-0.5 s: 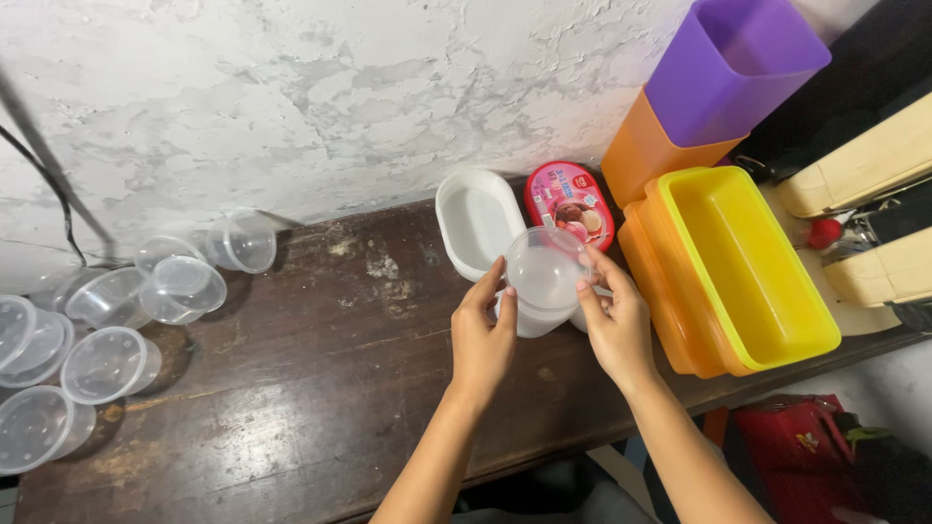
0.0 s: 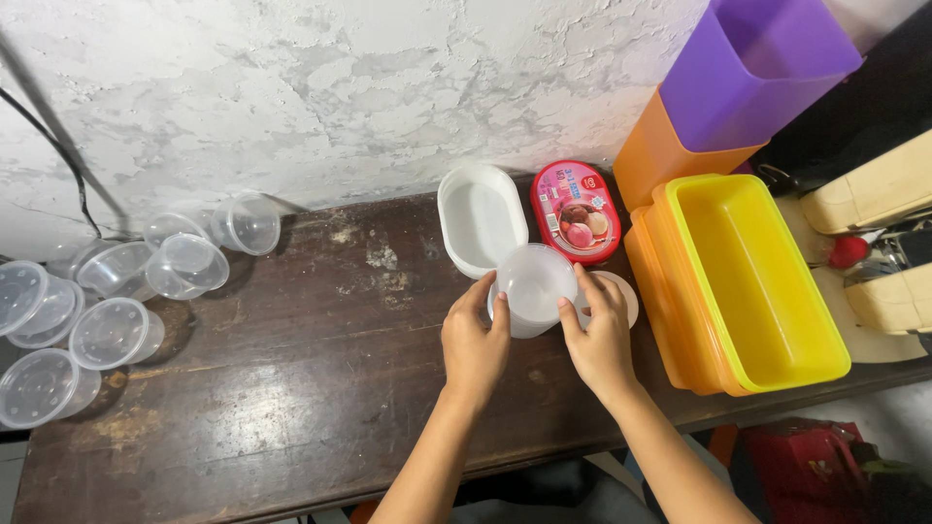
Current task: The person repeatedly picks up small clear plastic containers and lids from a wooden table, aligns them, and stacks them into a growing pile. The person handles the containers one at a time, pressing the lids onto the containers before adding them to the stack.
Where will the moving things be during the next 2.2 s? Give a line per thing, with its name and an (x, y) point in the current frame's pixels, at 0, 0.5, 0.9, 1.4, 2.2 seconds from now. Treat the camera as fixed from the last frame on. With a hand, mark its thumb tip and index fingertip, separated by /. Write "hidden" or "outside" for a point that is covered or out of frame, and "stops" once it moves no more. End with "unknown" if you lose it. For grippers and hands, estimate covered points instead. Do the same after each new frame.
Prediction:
small clear plastic container: (536, 284) (508, 296) (435, 311) hidden hidden
small clear plastic container with lid: (114, 333) (114, 333) (114, 333) (114, 333) (220, 376)
left hand: (501, 295)/(491, 271) (415, 303)/(405, 274) (147, 369)/(122, 357) (123, 377)/(106, 376) (219, 442)/(214, 412)
right hand: (561, 300)/(576, 264) (521, 294)/(526, 261) (224, 343)/(209, 325) (156, 336)/(174, 300) (262, 393)/(277, 356)

